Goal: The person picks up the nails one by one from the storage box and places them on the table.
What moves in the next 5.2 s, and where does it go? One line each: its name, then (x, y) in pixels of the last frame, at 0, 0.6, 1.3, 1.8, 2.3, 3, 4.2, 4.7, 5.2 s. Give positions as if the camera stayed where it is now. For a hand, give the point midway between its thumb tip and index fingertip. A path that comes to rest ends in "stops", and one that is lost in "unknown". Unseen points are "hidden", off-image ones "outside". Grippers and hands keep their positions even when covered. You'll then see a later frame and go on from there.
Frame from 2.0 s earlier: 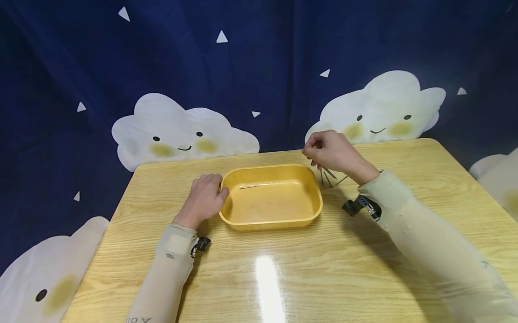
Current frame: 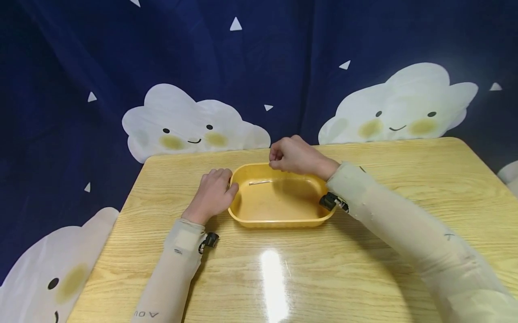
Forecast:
right hand: (275, 164) (270, 170) (268, 178) (269, 184) (271, 184) (270, 184) (271, 186) (272, 187) (272, 191)

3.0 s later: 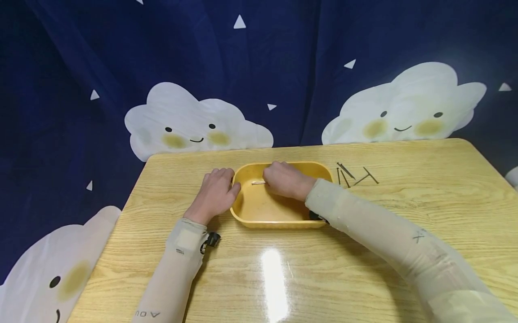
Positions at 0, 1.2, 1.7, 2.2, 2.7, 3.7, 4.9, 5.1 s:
thin metal nail: (260, 184) (264, 189) (265, 188) (264, 188) (263, 185) (268, 173) (284, 161) (287, 159)
right hand: (273, 184) (274, 186) (275, 187) (275, 191) (276, 190) (281, 177) (298, 167) (301, 166)

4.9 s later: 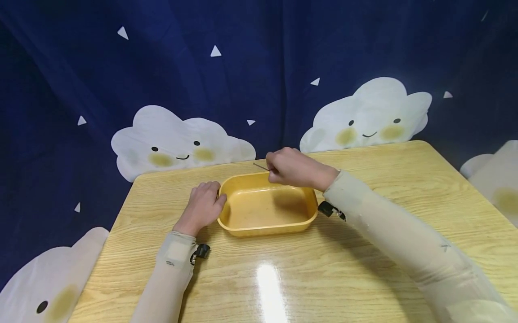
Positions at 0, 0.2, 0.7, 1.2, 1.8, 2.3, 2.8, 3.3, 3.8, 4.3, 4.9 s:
thin metal nail: (263, 168) (266, 166) (271, 165) (279, 164) (289, 163) (298, 163) (308, 163) (319, 161) (326, 162) (332, 165) (337, 170)
right hand: (276, 173) (279, 172) (284, 171) (290, 171) (298, 170) (306, 171) (314, 172) (323, 171) (328, 171) (333, 175) (337, 178)

